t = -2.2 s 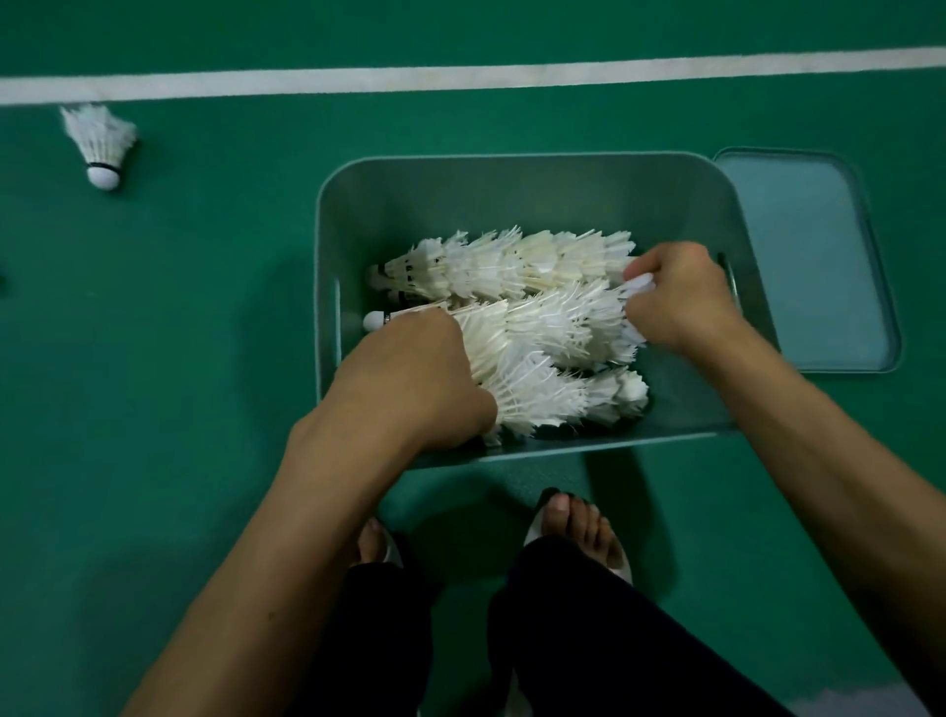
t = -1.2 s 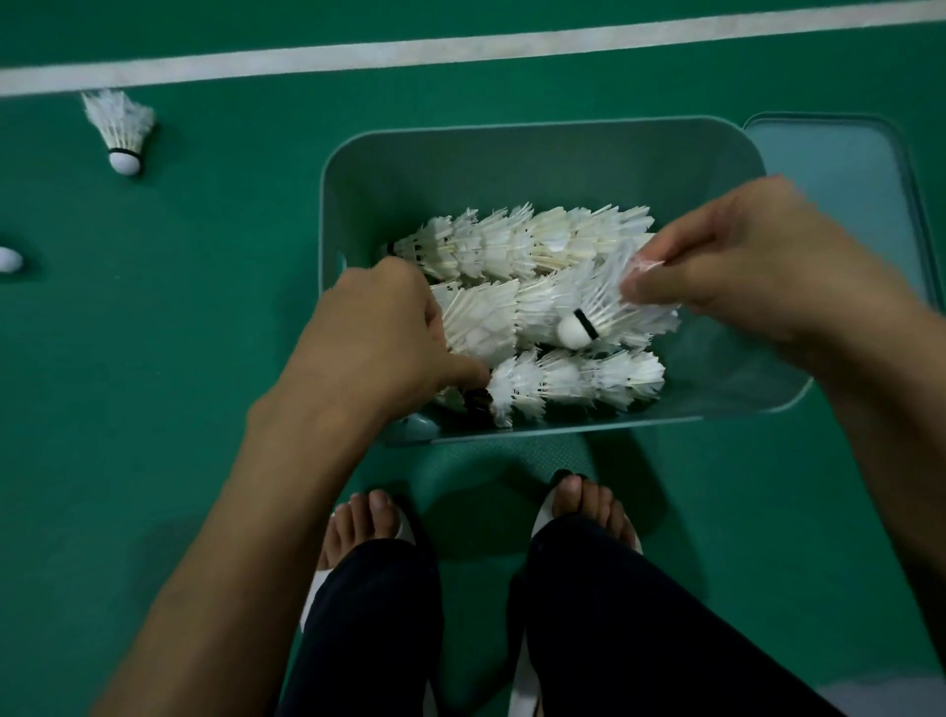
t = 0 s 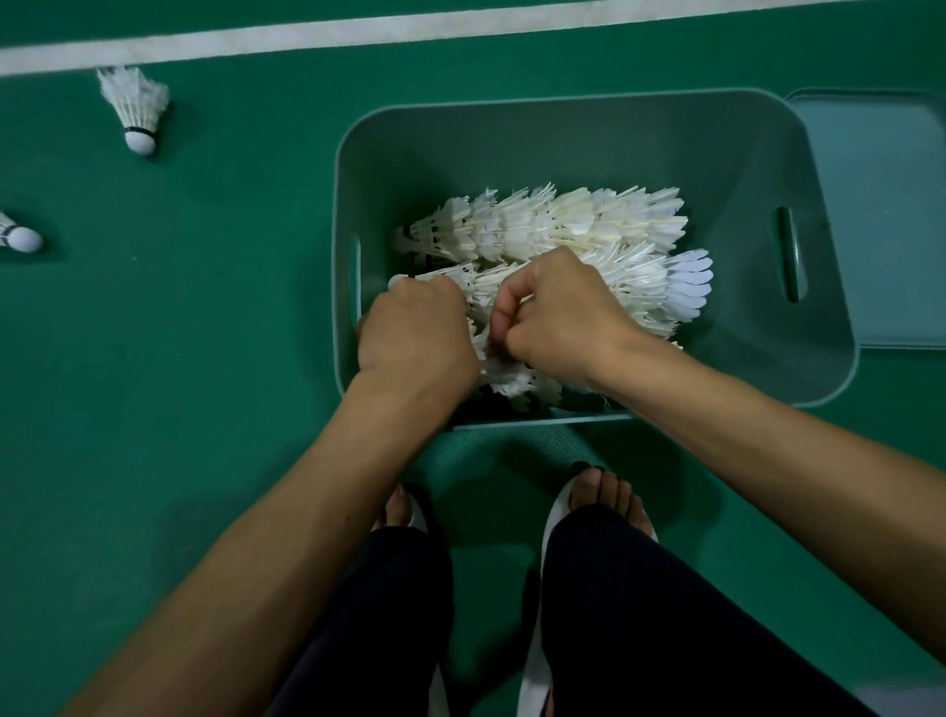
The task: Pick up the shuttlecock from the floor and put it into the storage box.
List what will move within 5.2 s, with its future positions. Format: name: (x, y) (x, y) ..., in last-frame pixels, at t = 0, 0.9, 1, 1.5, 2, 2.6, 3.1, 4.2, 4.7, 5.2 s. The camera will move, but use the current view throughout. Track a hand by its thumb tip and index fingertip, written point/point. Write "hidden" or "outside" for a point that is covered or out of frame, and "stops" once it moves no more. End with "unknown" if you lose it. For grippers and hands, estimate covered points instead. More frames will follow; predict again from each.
white feather shuttlecock: (136, 109) (136, 109) (136, 109) (125, 117) (186, 168) (170, 38) (597, 293) hidden hidden hidden
white feather shuttlecock: (13, 234) (13, 234) (13, 234) (13, 234) (13, 234) (73, 159) (421, 7) (620, 197) (571, 333) (512, 356)
white feather shuttlecock: hidden hidden outside outside outside (85, 235) (366, 176) (548, 333) (479, 258) (519, 261)
left hand: (435, 328)/(430, 304) (271, 226)/(288, 197) (194, 218)/(196, 202) (60, 362)/(49, 352) outside (69, 213)/(99, 181) (384, 171)/(441, 134) (566, 310)/(625, 291) (493, 267)/(510, 215) (516, 232)/(453, 218)
right hand: (519, 339)/(494, 343) (375, 159)/(391, 158) (267, 109)/(292, 116) (77, 134)/(73, 139) (116, 186)/(126, 160) outside (560, 275)/(587, 246) (627, 230)/(650, 153) (592, 326)/(611, 327) (513, 353)/(526, 349)

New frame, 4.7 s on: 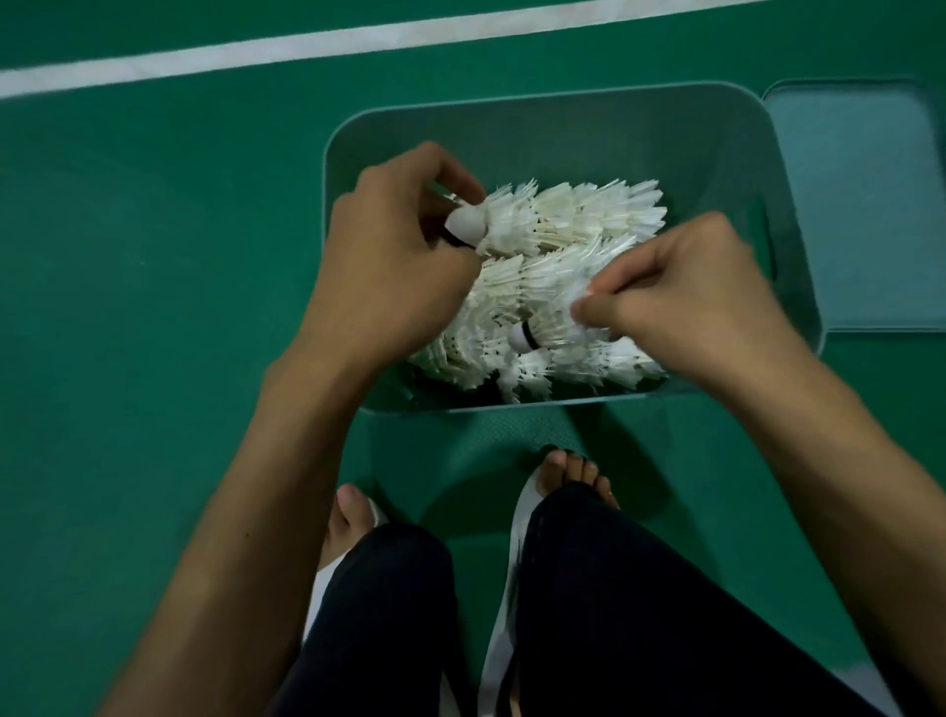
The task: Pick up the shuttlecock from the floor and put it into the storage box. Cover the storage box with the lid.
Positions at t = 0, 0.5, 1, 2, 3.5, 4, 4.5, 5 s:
white feather shuttlecock: (554, 321) (499, 347) hidden hidden hidden hidden hidden hidden
white feather shuttlecock: (457, 248) (493, 249) (543, 240) (571, 342) hidden hidden hidden hidden
teal plastic lid: (863, 204) (863, 204) (863, 204) (863, 204) (863, 204) (863, 204) (863, 204) (918, 363)
left hand: (471, 256)/(486, 207) (490, 223)/(431, 211) (519, 257)/(481, 246) (450, 332)/(457, 310) (545, 321)/(519, 269) outside (753, 423)/(801, 337) (792, 475)/(825, 440)
right hand: (570, 311)/(586, 311) (498, 341)/(511, 337) (593, 250)/(587, 260) (579, 343)/(587, 330) (637, 263)/(668, 284) outside (819, 406)/(822, 385) (854, 498)/(884, 449)

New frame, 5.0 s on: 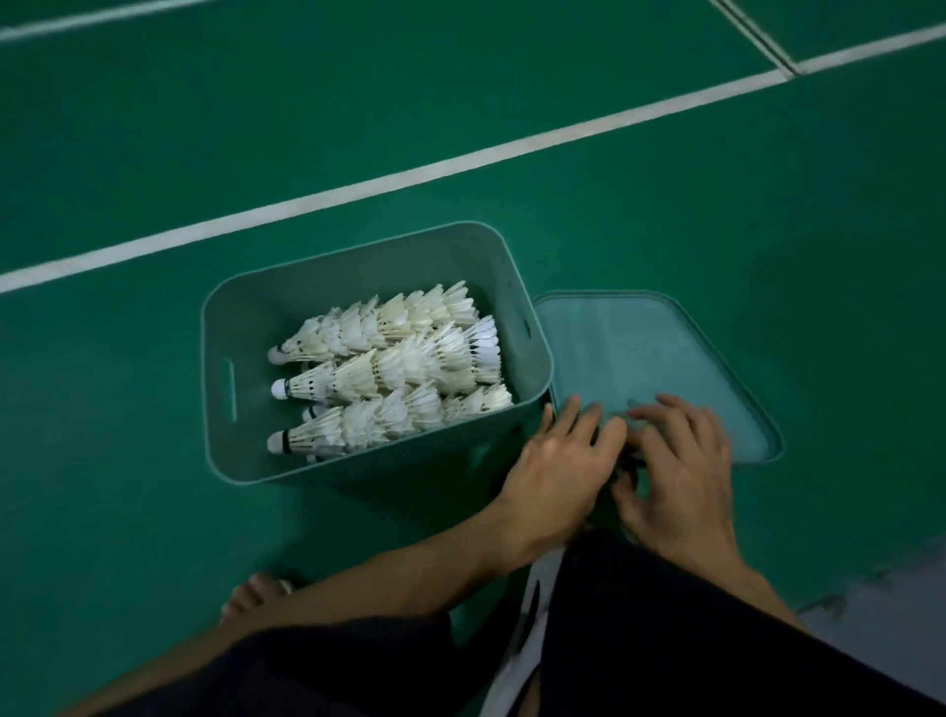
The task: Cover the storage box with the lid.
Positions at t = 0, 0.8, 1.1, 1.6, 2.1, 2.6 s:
teal plastic lid: (650, 373) (414, 296) (381, 327) (385, 342) (386, 342) (315, 260)
teal plastic storage box: (375, 355) (375, 355) (375, 355) (375, 355) (381, 370) (317, 299)
left hand: (590, 472)/(600, 439) (229, 401)/(230, 432) (214, 427)/(203, 470) (222, 436)/(213, 446) (237, 452)/(236, 446) (175, 354)/(176, 352)
right hand: (626, 478)/(635, 437) (551, 338)/(566, 318) (504, 323)/(528, 315) (543, 353)/(546, 351) (538, 362)/(539, 359) (456, 281)/(462, 268)

